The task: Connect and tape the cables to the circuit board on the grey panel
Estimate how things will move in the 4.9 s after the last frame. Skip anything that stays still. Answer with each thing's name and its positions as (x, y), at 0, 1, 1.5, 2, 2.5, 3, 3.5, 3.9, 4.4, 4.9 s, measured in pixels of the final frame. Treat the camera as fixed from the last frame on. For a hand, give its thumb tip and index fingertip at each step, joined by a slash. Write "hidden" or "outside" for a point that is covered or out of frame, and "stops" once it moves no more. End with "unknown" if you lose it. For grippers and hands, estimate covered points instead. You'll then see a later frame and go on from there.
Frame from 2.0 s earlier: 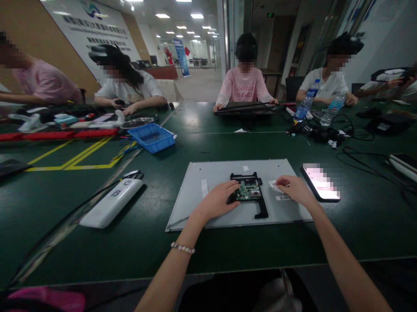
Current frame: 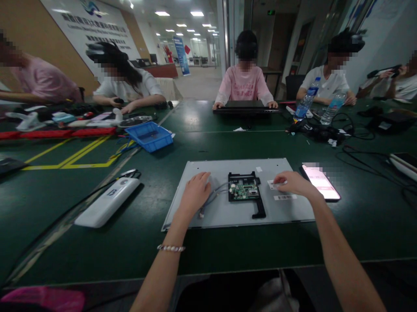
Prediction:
left hand: (209, 184)/(212, 174) (214, 175)/(213, 166) (241, 202)/(245, 182) (240, 203)/(245, 187) (241, 202)/(244, 186) (241, 204)/(243, 183) (239, 203)/(242, 185) stops
right hand: (279, 188)/(275, 184) (278, 176)/(274, 173) (267, 176)/(264, 171) (262, 170)/(261, 171) (265, 174)/(262, 170) (263, 174)/(260, 173) (263, 175)/(261, 174) (264, 172)/(262, 173) (243, 170)/(242, 172) (239, 175)/(238, 177)

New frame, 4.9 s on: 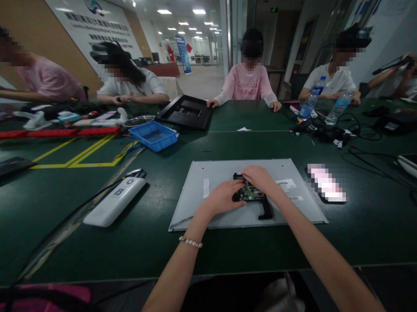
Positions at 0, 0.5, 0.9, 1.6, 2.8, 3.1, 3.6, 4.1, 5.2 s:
long white tape strip: (206, 187) (206, 187) (206, 187) (206, 187) (206, 187) (206, 187) (207, 188) (207, 187) (218, 197)
small white tape piece: hidden (283, 198) (282, 186) (268, 189) (267, 190) stops
left hand: (245, 204)/(248, 187) (245, 203)/(249, 184) (245, 203)/(249, 183) (259, 195)/(264, 186) (265, 203)/(268, 194) (265, 203)/(269, 193) (209, 180)/(212, 170) (205, 178)/(206, 177) (218, 205)/(220, 194)
right hand: (244, 175)/(243, 177) (260, 174)/(255, 171) (286, 188)/(280, 184) (273, 188)/(271, 187) (270, 191)/(268, 190) (274, 188)/(271, 187) (278, 186)/(274, 185) (280, 185)/(275, 184) (222, 236)/(220, 215)

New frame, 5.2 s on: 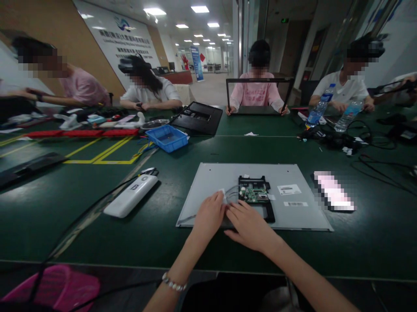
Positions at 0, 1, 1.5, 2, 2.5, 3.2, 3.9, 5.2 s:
long white tape strip: (222, 196) (222, 195) (221, 191) (215, 186) stops
small white tape piece: (272, 197) (270, 194) (281, 191) (283, 191) (284, 189) (283, 189) (282, 190) (285, 202)
left hand: (222, 204)/(224, 193) (227, 216)/(229, 211) (215, 200)/(220, 198) (219, 195)/(216, 199) (245, 176)/(244, 178) (268, 171)/(268, 174) (247, 203)/(246, 172) (247, 204)/(243, 172)
right hand: (225, 233)/(224, 213) (275, 198)/(271, 193) (285, 191)/(284, 191) (290, 186)/(288, 182) (291, 185)/(286, 182) (291, 185)/(286, 182) (285, 192)/(282, 188) (263, 173)/(260, 173)

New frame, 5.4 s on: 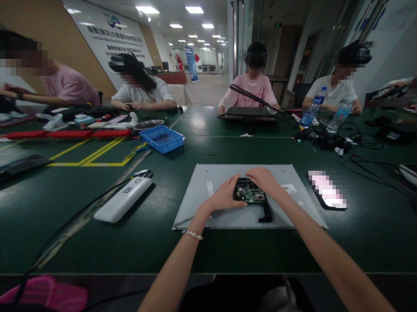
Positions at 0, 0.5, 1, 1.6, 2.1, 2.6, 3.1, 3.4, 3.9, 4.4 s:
small white tape piece: (283, 202) (283, 202) (283, 202) (282, 200) (271, 195) (272, 199) (272, 193) (270, 193) stops
left hand: (246, 206)/(241, 173) (246, 207)/(241, 173) (250, 202)/(248, 173) (250, 193)/(251, 174) (256, 195)/(263, 184) (259, 201)/(264, 194) (261, 201)/(266, 195) (260, 199)/(265, 193) (262, 202)/(269, 197) (256, 195)/(264, 189)
right hand: (249, 177)/(247, 178) (249, 179)/(245, 177) (285, 194)/(284, 189) (283, 195)/(277, 193) (278, 193)/(273, 193) (277, 197)/(273, 195) (279, 193)/(276, 190) (275, 193)/(274, 192) (270, 196)/(267, 196) (272, 194)/(270, 194)

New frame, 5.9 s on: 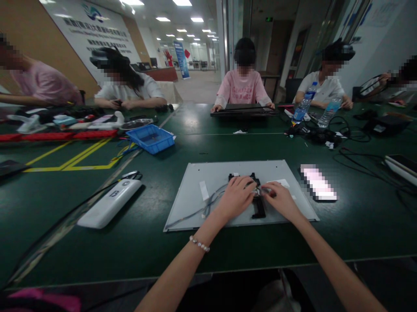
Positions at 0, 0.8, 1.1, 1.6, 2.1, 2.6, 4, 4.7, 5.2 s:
small white tape piece: (262, 192) (276, 189) (278, 188) (276, 198) hidden hidden (279, 192) (262, 191) (262, 193)
left hand: (253, 193)/(257, 186) (236, 173)/(236, 175) (236, 168)/(236, 171) (240, 188)/(236, 171) (244, 199)/(234, 172) (244, 199)/(233, 173) (252, 200)/(254, 179) (257, 195)/(263, 187) (258, 198)/(261, 193)
right hand: (265, 194)/(261, 189) (281, 190)/(278, 189) (283, 188)/(280, 187) (268, 177)/(264, 172) (238, 171)/(238, 172) (240, 177)/(239, 179) (283, 193)/(282, 190) (266, 190)/(263, 190) (264, 191)/(261, 192)

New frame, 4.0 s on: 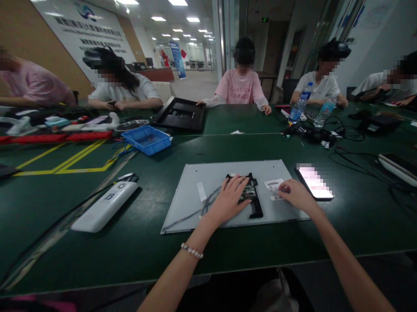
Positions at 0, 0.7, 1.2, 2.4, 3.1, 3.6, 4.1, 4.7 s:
long white tape strip: (201, 192) (201, 192) (201, 192) (202, 192) (209, 198) (208, 199) (211, 202) (212, 200)
small white tape piece: (276, 192) (260, 191) stops
left hand: (250, 201)/(251, 180) (254, 196)/(260, 187) (255, 198)/(259, 194) (201, 188)/(203, 179) (206, 187)/(208, 188) (206, 197)/(212, 190) (210, 204)/(214, 198) (210, 205)/(212, 196)
right hand: (280, 193)/(280, 190) (264, 190)/(260, 191) (262, 192)/(258, 193) (268, 191)/(262, 191) (254, 192)/(246, 186) (213, 227)/(211, 214) (211, 242)/(210, 215) (210, 249)/(211, 216)

